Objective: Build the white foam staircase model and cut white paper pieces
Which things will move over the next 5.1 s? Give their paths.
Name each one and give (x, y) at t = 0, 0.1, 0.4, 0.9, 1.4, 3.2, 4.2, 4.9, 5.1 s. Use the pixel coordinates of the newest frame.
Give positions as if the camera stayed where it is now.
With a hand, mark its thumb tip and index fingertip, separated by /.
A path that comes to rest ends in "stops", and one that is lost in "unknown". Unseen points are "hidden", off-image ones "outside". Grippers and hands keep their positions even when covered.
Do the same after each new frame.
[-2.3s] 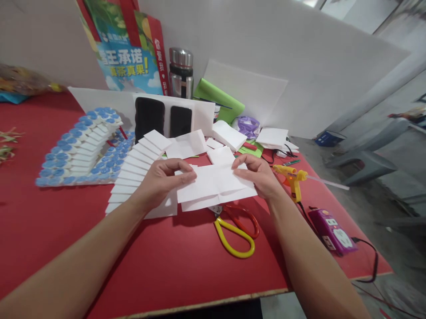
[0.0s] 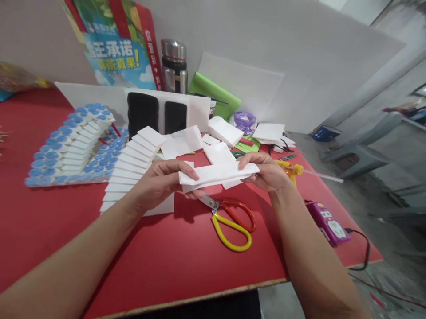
scissors with red and yellow handles: (222, 214) (222, 214) (222, 214) (222, 214) (222, 214) hidden (222, 188) (224, 189) (226, 187)
white paper sheet: (218, 176) (218, 177) (216, 177) (213, 181) (198, 188) (180, 156) (189, 170) (189, 170) (181, 181)
left hand: (196, 176)/(195, 178) (194, 178)/(194, 180) (194, 176)/(195, 185) (203, 187)/(210, 177) (207, 194)/(206, 197) (188, 164)/(188, 167) (197, 176)/(198, 177) stops
right hand: (244, 169)/(242, 168) (243, 170)/(242, 170) (245, 166)/(239, 170) (227, 171)/(231, 161) (214, 171)/(218, 165) unknown

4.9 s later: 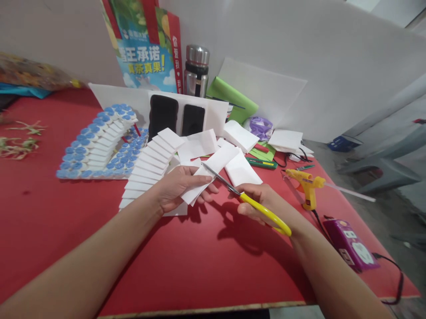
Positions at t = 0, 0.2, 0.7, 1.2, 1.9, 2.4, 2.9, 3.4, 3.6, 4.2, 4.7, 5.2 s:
scissors with red and yellow handles: (245, 197) (247, 195) (252, 212) (239, 220) (240, 223) stops
white paper sheet: (207, 173) (199, 183) (194, 167) (213, 169) (214, 171) (214, 171) hidden hidden hidden hidden hidden hidden
white paper sheet: (242, 170) (242, 170) (242, 170) (242, 170) (242, 170) (242, 168) (236, 153) (218, 161) (216, 163) (217, 156) (218, 156) (223, 160)
left hand: (214, 181)/(214, 182) (214, 180)/(213, 181) (195, 149)/(199, 147) (210, 175)/(219, 156) (211, 178)/(219, 166) (211, 177)/(218, 162) (202, 151)/(204, 148) (207, 161)/(203, 146) (205, 161)/(197, 141) (202, 162)/(203, 150) (200, 162)/(201, 151) (199, 159)/(205, 155)
right hand: (232, 211)/(233, 203) (232, 203)/(235, 201) (238, 223)/(243, 209) (238, 222)/(242, 214) (235, 180)/(240, 177) (248, 164)/(249, 169) (257, 150)/(255, 148) (241, 157)/(240, 151) (234, 161)/(244, 138) (238, 162)/(238, 155) (241, 161)/(239, 155) (245, 158)/(243, 156)

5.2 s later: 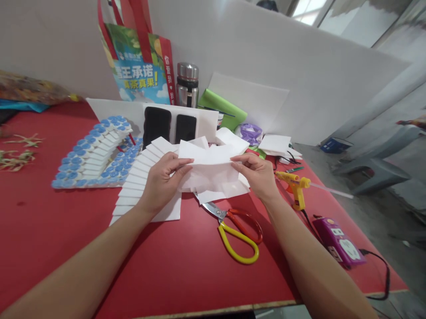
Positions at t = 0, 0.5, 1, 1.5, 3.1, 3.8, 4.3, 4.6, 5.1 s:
white paper sheet: (210, 166) (212, 173) (210, 178) (210, 178) (215, 188) (205, 194) (205, 190) (202, 181) (197, 172)
left hand: (190, 166)/(195, 161) (189, 163)/(188, 167) (195, 173)/(197, 171) (202, 174)/(193, 156) (206, 181)/(205, 190) (212, 199)/(212, 209) (211, 195)/(207, 200) (210, 188)/(207, 194) (203, 177)/(204, 182)
right hand: (233, 163)/(232, 162) (234, 164)/(232, 162) (226, 173)/(229, 168) (225, 178)/(222, 168) (234, 176)/(235, 180) (219, 184)/(215, 176) (225, 172)/(223, 169) (230, 162)/(231, 165) (240, 240)/(228, 215)

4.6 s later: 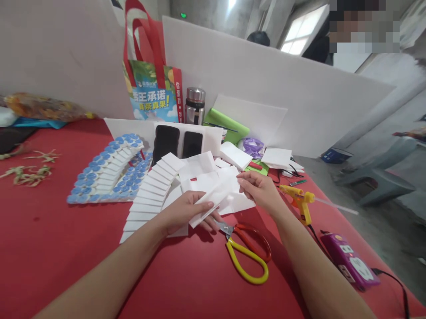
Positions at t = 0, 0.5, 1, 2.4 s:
scissors with red and yellow handles: (238, 243) (234, 241) (280, 235) (245, 221)
white paper sheet: (213, 198) (208, 189) (203, 182) (214, 194)
left hand: (220, 204)/(216, 209) (212, 193)/(213, 197) (208, 187)/(209, 189) (220, 199)/(221, 205)
right hand: (238, 178)/(239, 180) (249, 258)/(236, 230) (270, 243)/(260, 229) (232, 236)/(235, 219)

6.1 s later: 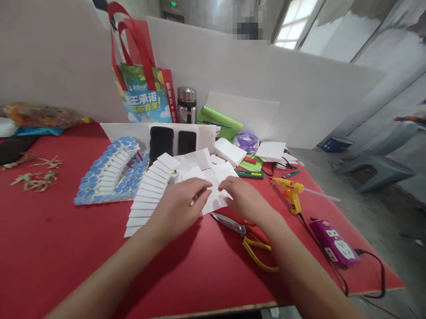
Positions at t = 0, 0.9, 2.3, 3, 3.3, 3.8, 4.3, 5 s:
white paper sheet: (223, 177) (235, 178) (213, 193) (217, 201) (218, 203) (220, 203) (217, 196) (218, 191)
left hand: (206, 197)/(210, 196) (195, 190)/(203, 187) (204, 187)/(206, 182) (200, 191)/(200, 191) (202, 195)/(201, 193) (192, 186)/(202, 194) (205, 191)/(201, 184) (207, 190)/(207, 183)
right hand: (229, 199)/(222, 198) (250, 168)/(250, 172) (229, 186)/(228, 182) (234, 188)/(235, 186) (237, 187)/(238, 186) (245, 177)/(238, 187) (234, 191)/(232, 179) (234, 189)/(230, 182)

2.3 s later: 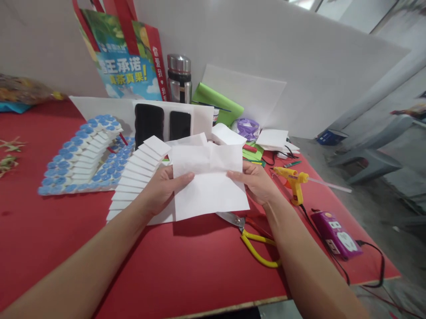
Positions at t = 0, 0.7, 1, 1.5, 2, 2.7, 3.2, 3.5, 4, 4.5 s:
white paper sheet: (209, 181) (215, 191) (217, 193) (218, 193) (214, 183) (214, 176) (210, 185) (211, 188) (215, 192) (210, 211)
left hand: (198, 175)/(200, 169) (193, 180)/(193, 179) (196, 184)/(194, 182) (183, 173)/(195, 183) (200, 180)/(194, 171) (201, 179)/(202, 171) (197, 188)/(198, 183) (193, 191)/(196, 185) (187, 191)/(194, 195) (205, 229)/(210, 225)
right hand: (228, 174)/(226, 169) (234, 177)/(235, 175) (237, 175)/(238, 174) (246, 163)/(238, 175) (233, 180)/(230, 167) (234, 177)/(229, 170) (232, 180)/(230, 177) (237, 183)/(233, 179) (241, 183)/(237, 183) (240, 193)/(231, 197)

